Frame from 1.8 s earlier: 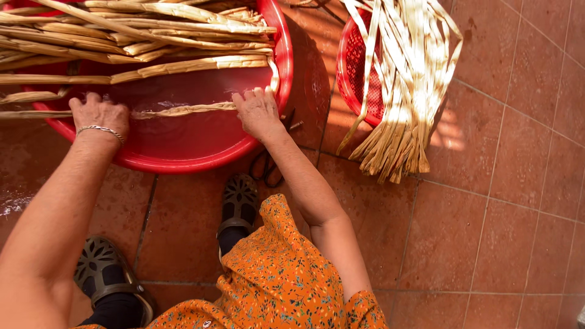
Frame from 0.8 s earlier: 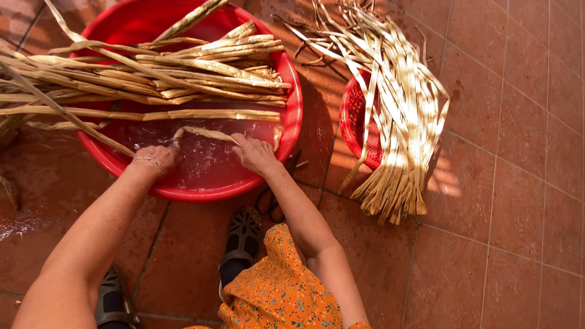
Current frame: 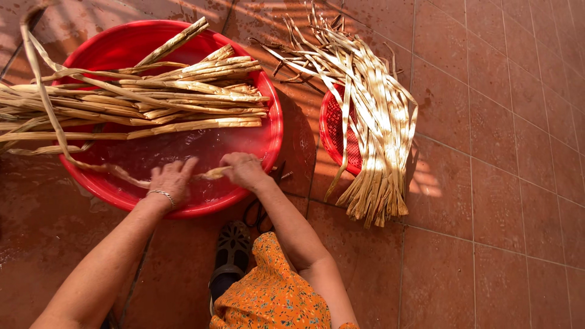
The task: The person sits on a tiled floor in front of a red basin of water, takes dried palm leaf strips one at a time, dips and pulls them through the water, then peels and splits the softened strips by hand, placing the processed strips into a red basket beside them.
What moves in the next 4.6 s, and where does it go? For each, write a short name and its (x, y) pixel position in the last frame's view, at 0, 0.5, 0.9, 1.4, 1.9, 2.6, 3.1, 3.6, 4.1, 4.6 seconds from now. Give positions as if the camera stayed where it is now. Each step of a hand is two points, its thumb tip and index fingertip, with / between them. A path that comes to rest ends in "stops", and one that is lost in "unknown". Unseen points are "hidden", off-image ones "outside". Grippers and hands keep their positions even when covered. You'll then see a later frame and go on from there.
dried palm leaf strip: (73, 160) (76, 156) (80, 162) (127, 167) (160, 180) (180, 168) (216, 186) (226, 152) (174, 143) (115, 134)
dried palm leaf strip: (101, 136) (101, 136) (101, 136) (101, 136) (101, 136) (101, 136) (101, 136) (101, 136) (91, 137) (63, 176)
left hand: (187, 179)/(198, 155) (205, 166)/(201, 170) (227, 166)/(228, 173) (256, 168)/(248, 175) (249, 177)/(242, 179) (242, 179)/(233, 179) (197, 188)/(187, 188) (135, 162)/(135, 164) (159, 136)/(162, 129) (166, 163)/(166, 160)
right hand: (215, 172)/(220, 166) (225, 153)/(226, 143) (231, 144)/(222, 147) (293, 117)/(286, 123) (342, 124)/(333, 125) (390, 138)/(388, 131) (439, 164)/(432, 160) (450, 139)/(432, 131) (226, 162)/(227, 151) (238, 146)/(235, 139)

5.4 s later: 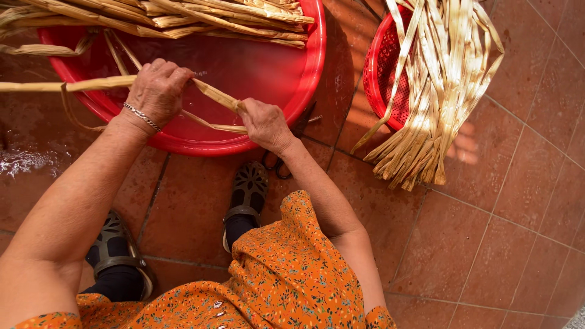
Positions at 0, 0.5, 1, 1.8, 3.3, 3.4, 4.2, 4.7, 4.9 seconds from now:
dried palm leaf strip: (116, 40) (109, 41) (114, 45) (106, 61) (110, 83) (109, 85) (174, 103) (214, 67) (234, 75)
dried palm leaf strip: (64, 87) (69, 103) (61, 129) (70, 147) (127, 134) (129, 138) (145, 174) (236, 151) (229, 144)
left hand: (183, 78)/(188, 77) (195, 88)/(193, 78) (207, 115)/(209, 118) (224, 119)/(220, 103) (249, 100)/(239, 103) (254, 104)/(245, 108) (243, 127)/(228, 129) (189, 149)/(188, 146) (148, 144)/(157, 139)
right hand: (241, 108)/(244, 109) (238, 109)/(236, 101) (241, 109)/(238, 107) (241, 113)/(236, 108) (250, 64)/(242, 64) (245, 64)/(235, 66) (393, 55)/(382, 53) (424, 82)/(425, 77) (449, 100)/(450, 91)

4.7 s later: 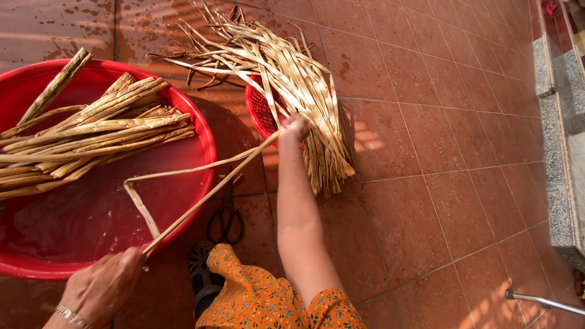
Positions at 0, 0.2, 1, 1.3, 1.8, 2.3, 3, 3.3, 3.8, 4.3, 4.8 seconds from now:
dried palm leaf strip: (128, 183) (151, 180) (83, 193) (67, 187) (53, 209) (76, 194) (51, 175) (64, 171) (190, 175) (192, 164) (298, 104)
dried palm leaf strip: (165, 234) (159, 234) (99, 220) (87, 222) (93, 215) (81, 223) (44, 240) (68, 233) (189, 173) (188, 164) (297, 102)
left hand: (129, 260)/(128, 259) (89, 280)/(97, 272) (116, 236)/(102, 203) (89, 236)/(91, 220) (112, 219)/(113, 226) (85, 230)/(78, 225) (180, 193)/(154, 150) (182, 175)/(176, 175) (70, 224)/(74, 221) (41, 240)/(45, 228) (114, 165)/(114, 151)
right hand: (297, 112)/(295, 109) (322, 114)/(318, 109) (157, 166)/(154, 167) (165, 198)/(164, 182) (169, 196)/(157, 201) (169, 178)/(169, 174) (175, 128)/(171, 131) (240, 111)/(239, 118) (380, 103)/(373, 112) (339, 110)/(336, 115) (389, 140)/(383, 138)

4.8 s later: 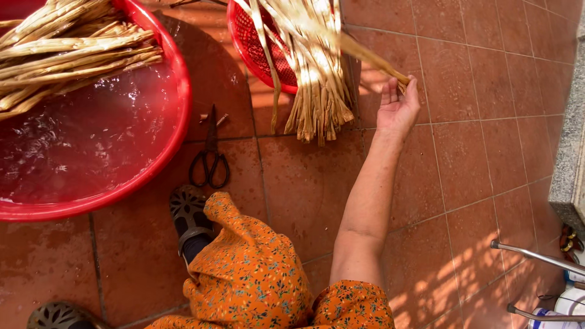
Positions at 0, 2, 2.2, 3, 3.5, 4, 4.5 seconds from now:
bundle of dried palm leaf strips: (37, 59) outside outside outside outside outside outside
left hand: (94, 97)/(92, 79) (19, 56)/outside (77, 147)/(50, 91) outside (9, 175)/outside (26, 84)/(20, 78) (118, 164)/(120, 161)
right hand: (416, 79)/(409, 76) (135, 147)/(139, 136) (130, 89)/(132, 102) (78, 81)/(69, 81) (144, 106)/(148, 94) (110, 110)/(140, 93) (140, 126)/(145, 122)

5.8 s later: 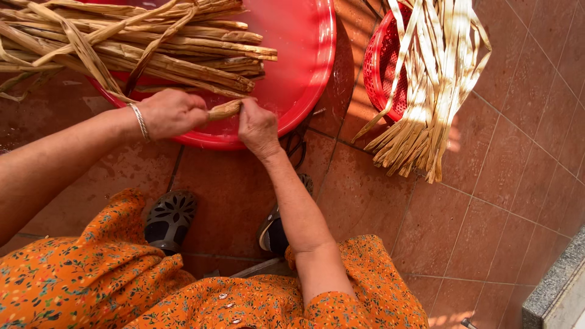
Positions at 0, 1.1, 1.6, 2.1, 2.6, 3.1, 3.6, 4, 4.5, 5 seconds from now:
dried palm leaf strip: (84, 53) (66, 39) (83, 52) (89, 53) (82, 44) (53, 50) (46, 50) (63, 53) (79, 52) (83, 55)
left hand: (207, 114)/(203, 120) (188, 94)/(200, 84) (207, 119)/(201, 119) (213, 124)/(220, 104) (201, 101)/(198, 98) (181, 92)/(186, 82) (184, 77)/(189, 68) (205, 93)/(202, 95) (209, 111)/(202, 114) (215, 117)/(221, 103)
right hand: (245, 103)/(243, 99) (224, 115)/(221, 101) (225, 114)/(222, 108) (223, 113)/(219, 107) (207, 111)/(208, 114) (273, 101)/(272, 89) (231, 110)/(228, 99) (223, 101)/(222, 90) (226, 104)/(226, 97) (224, 108)/(223, 101)

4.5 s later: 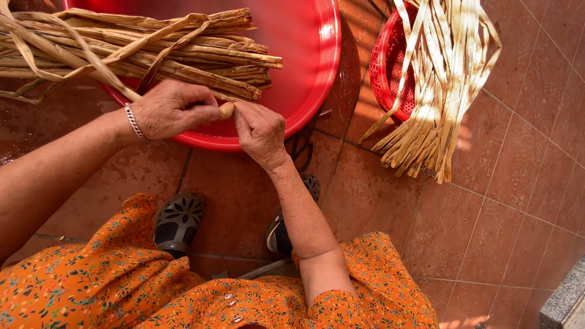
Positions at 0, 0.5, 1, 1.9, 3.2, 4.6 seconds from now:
dried palm leaf strip: (93, 61) (98, 63) (89, 62) (95, 65) (201, 115) (283, 137)
left hand: (217, 115)/(210, 118) (223, 120)/(229, 106) (205, 107)/(208, 108) (247, 107)/(242, 96) (280, 136)/(270, 135) (231, 132)/(231, 132)
right hand: (234, 108)/(234, 100) (232, 111)/(230, 105) (215, 120)/(215, 112) (255, 97)/(254, 93) (412, 101)/(411, 93) (556, 195)/(552, 185)

